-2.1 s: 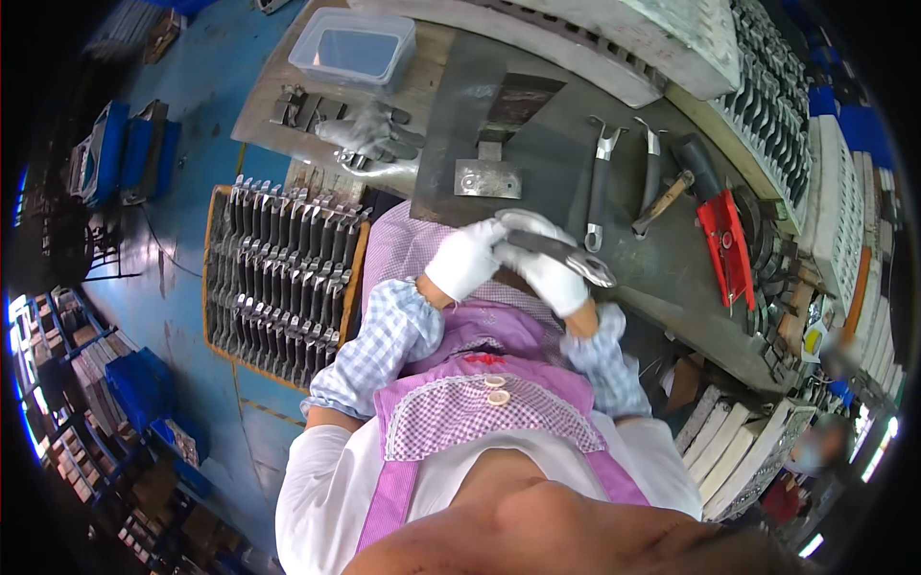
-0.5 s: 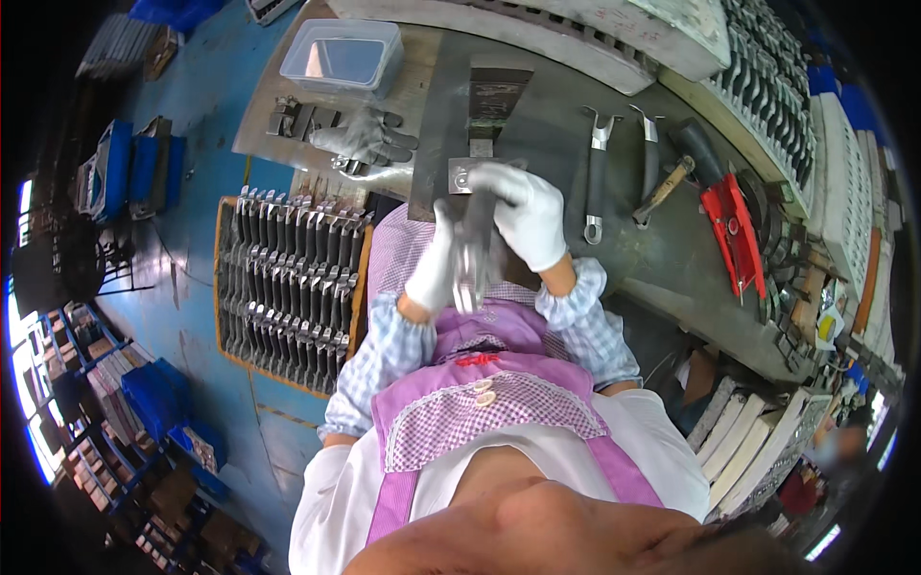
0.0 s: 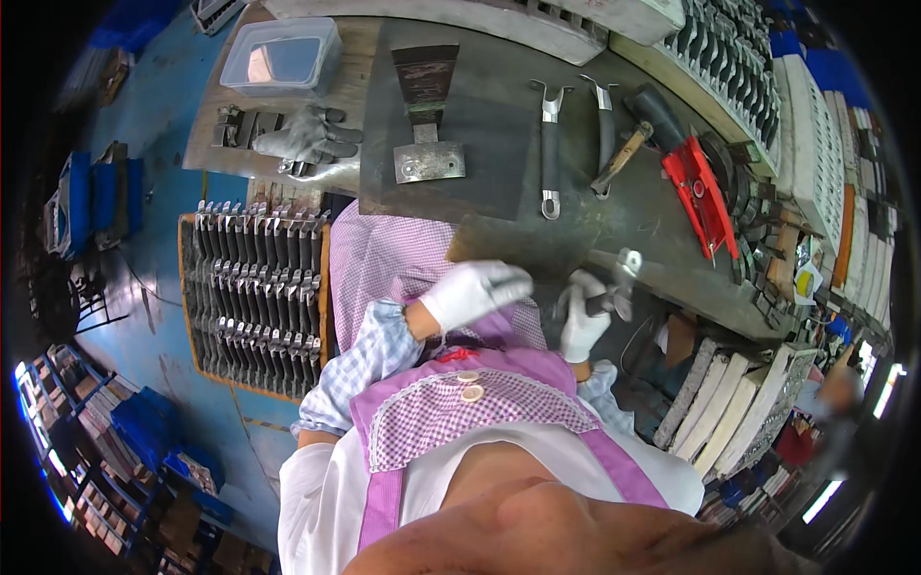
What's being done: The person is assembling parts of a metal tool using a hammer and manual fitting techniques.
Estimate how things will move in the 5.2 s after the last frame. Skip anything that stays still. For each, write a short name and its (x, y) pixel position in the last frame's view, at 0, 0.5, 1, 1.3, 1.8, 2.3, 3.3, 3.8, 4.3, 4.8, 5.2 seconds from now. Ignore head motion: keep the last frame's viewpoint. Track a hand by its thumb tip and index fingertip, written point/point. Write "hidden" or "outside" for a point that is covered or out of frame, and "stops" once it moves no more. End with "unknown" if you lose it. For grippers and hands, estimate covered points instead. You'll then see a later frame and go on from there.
black-grip steel handle: (610, 295) (509, 177) (447, 142) (442, 146) (354, 270) (175, 238) hidden hidden hidden hidden hidden
black-grip steel handle: (550, 152) (550, 152) (550, 152) (550, 152) (550, 152) (550, 152) (553, 141) (634, 241) (513, 221) (437, 134) (441, 146)
left hand: (524, 295)/(521, 275) (425, 201)/(444, 198) (416, 168)/(397, 179) (417, 167)/(396, 181) (347, 216)/(364, 193) (181, 221)/(173, 217) (219, 256)/(220, 247) (456, 234)/(463, 219) (465, 228)/(469, 214) (399, 168)/(390, 171) (416, 168)/(395, 183)
right hand: (564, 289)/(557, 284) (448, 193)/(453, 176) (461, 159)/(458, 147) (454, 167)/(458, 157) (368, 203)/(340, 202) (439, 192)/(422, 187) (544, 174)/(575, 149) (577, 261)/(587, 246) (479, 234)/(478, 207) (429, 160)/(435, 144) (460, 170)/(462, 160)

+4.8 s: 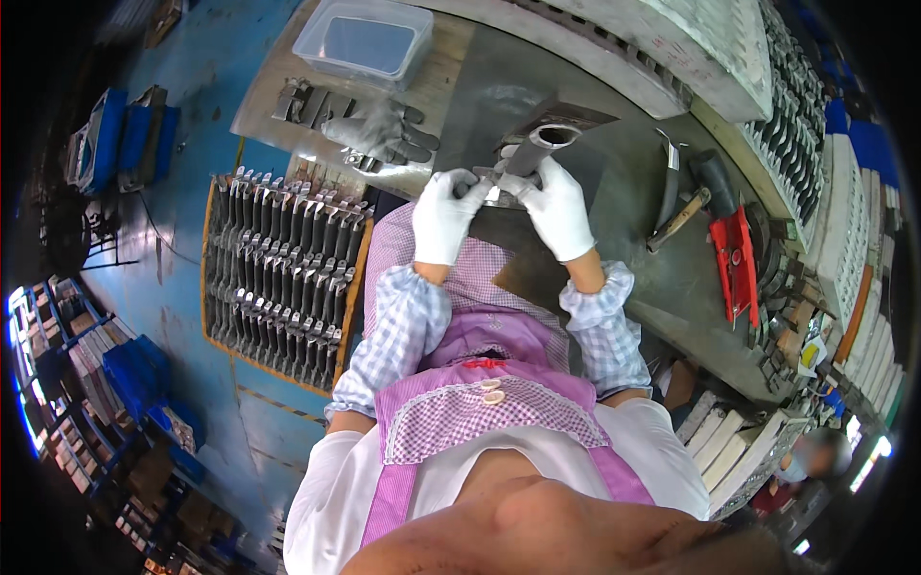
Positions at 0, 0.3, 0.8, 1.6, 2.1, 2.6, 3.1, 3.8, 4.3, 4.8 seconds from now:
black-grip steel handle: (524, 160) (522, 171) (482, 192) (219, 188) (221, 189) (230, 183) (227, 190) (224, 186) (223, 196) hidden
left hand: (477, 183)/(466, 183) (492, 186)/(466, 195) (471, 177)/(488, 193) (222, 185)/(219, 181) (228, 190)/(223, 198) (240, 179)/(234, 182) (237, 189)/(226, 185) (229, 188)/(220, 182) (218, 202)/(215, 203) (298, 252)/(296, 244)
right hand: (512, 185)/(519, 169) (537, 200)/(540, 191) (511, 186)/(506, 162) (592, 189)/(598, 178) (598, 193)/(606, 183) (593, 189)/(600, 177) (588, 189)/(596, 178) (597, 196)/(600, 185) (586, 193)/(589, 182) (547, 177)/(543, 158)

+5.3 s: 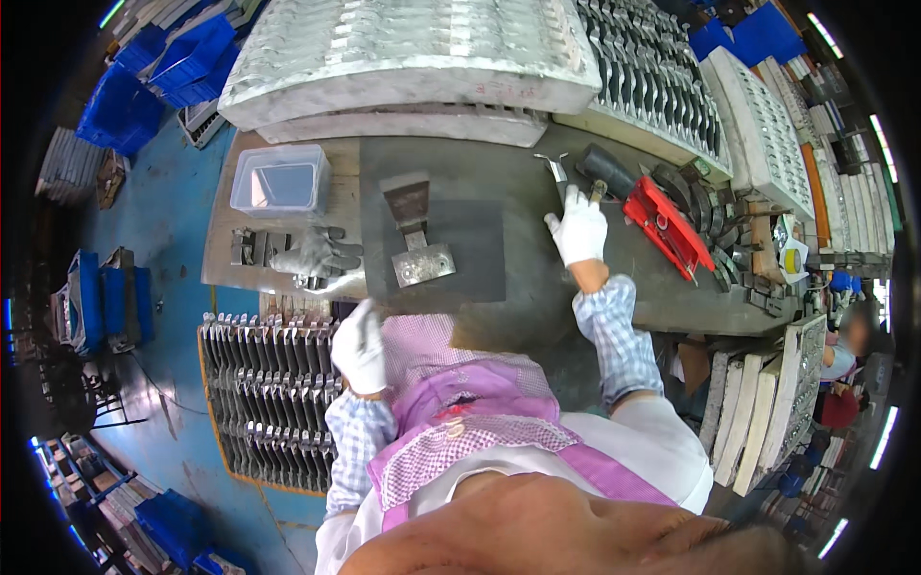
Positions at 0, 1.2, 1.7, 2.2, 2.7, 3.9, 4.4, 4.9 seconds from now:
black-grip steel handle: (563, 190) (484, 323) (467, 325) (489, 336) (469, 249) (408, 240) (370, 368) (595, 331)
wooden-handled hammer: (596, 197) (610, 202) (590, 165) (623, 149) hidden hidden hidden hidden
black rubber mallet: (604, 168) (604, 168) (543, 170) (588, 147) stops
left hand: (372, 316)/(365, 302) (461, 317)/(469, 301) (454, 334)/(458, 311) (469, 333)/(474, 315) (401, 311)/(402, 304) (399, 275)/(389, 280) (352, 343)/(369, 338) (491, 324)/(492, 314)
right hand: (553, 215)/(576, 191) (596, 206)/(613, 192) (588, 174)/(571, 157) (615, 161)/(611, 140) (430, 273)/(426, 264) (407, 265)/(403, 241) (439, 341)/(438, 308) (563, 343)/(560, 334)

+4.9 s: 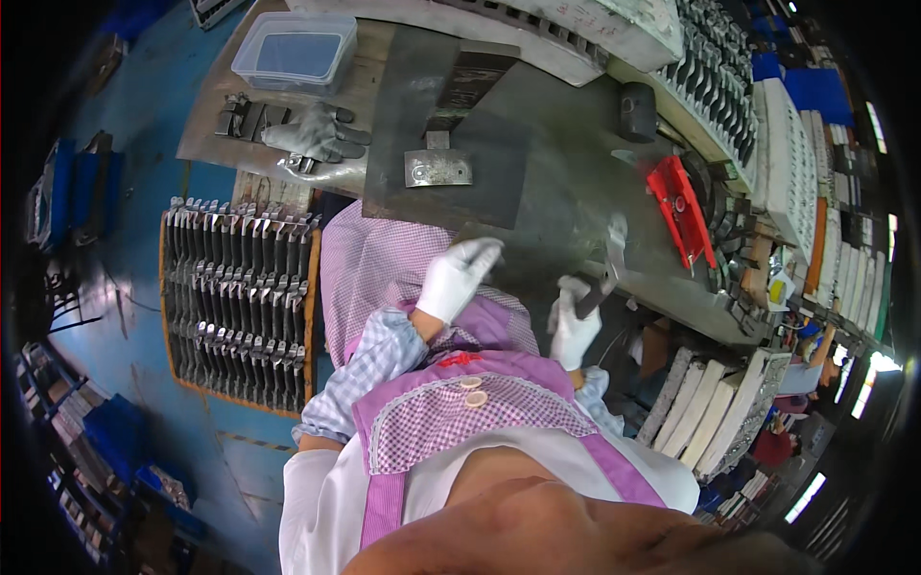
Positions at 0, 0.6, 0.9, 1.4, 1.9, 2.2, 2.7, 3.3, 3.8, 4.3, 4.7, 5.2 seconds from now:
black-grip steel handle: (599, 287) (474, 170) (447, 140) (439, 149) (317, 232) (168, 266) hidden hidden hidden hidden hidden hidden
thin brownish sheet: (518, 262) (518, 262) (518, 262) (518, 262) hidden hidden hidden (539, 211) (541, 210) (535, 181) stops
white foam tray: (590, 14) (590, 14) (590, 14) (590, 14) (590, 14) (590, 14) (590, 14) (590, 14) (590, 14) (590, 14) (590, 14) outside
left hand: (495, 252)/(495, 243) (418, 206)/(415, 189) (410, 171)/(398, 165) (415, 175)/(393, 187) (336, 240)/(334, 217) (176, 265)/(164, 257) (191, 288)/(192, 287) (449, 223)/(460, 207) (537, 255)/(514, 228) (540, 238)/(532, 234) (407, 202)/(407, 199) (263, 49)/(256, 25)
right hand: (562, 292)/(560, 282) (439, 183)/(449, 186) (429, 159)/(436, 138) (456, 180)/(457, 165) (336, 233)/(306, 238) (427, 224)/(408, 218) (544, 261)/(528, 273) (571, 210)/(571, 203) (564, 209)/(566, 201) (539, 181)/(538, 179) (581, 79)/(581, 62) outside

